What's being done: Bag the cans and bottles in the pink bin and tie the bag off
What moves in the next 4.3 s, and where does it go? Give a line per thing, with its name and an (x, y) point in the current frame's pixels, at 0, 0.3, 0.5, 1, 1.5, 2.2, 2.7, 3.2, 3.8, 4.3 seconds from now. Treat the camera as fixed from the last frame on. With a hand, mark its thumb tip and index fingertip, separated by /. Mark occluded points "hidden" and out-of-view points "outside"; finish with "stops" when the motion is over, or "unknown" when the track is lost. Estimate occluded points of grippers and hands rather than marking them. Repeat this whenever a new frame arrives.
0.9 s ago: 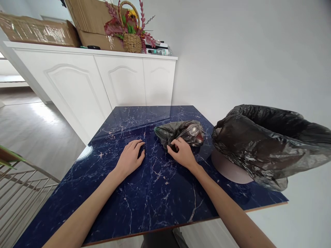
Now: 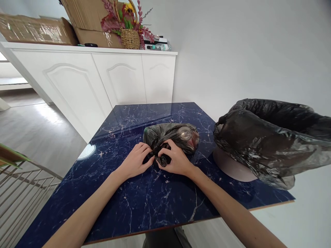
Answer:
small black plastic bag with cans: (172, 138) (170, 138) (170, 137) (166, 139) (162, 139) (161, 139) (162, 143) (164, 141) (164, 148) (164, 143)
clear water bottle with teal cap: hidden hidden hidden hidden hidden (161, 141) (162, 143) (162, 142) (157, 138) (122, 140)
left hand: (154, 157)/(154, 155) (148, 153)/(148, 160) (150, 155)/(148, 163) (142, 146)/(145, 149) (139, 149)/(131, 132) (136, 140)/(137, 140) (137, 141)/(127, 125) (137, 142)/(129, 127) (136, 138)/(132, 132) (113, 129)/(119, 130)
right hand: (158, 161)/(159, 158) (160, 159)/(163, 159) (160, 160)/(162, 160) (159, 159)/(161, 158) (166, 147)/(167, 134) (167, 148)/(165, 144) (171, 143)/(168, 138) (166, 149)/(169, 136) (165, 143)/(173, 138) (157, 156)/(155, 147)

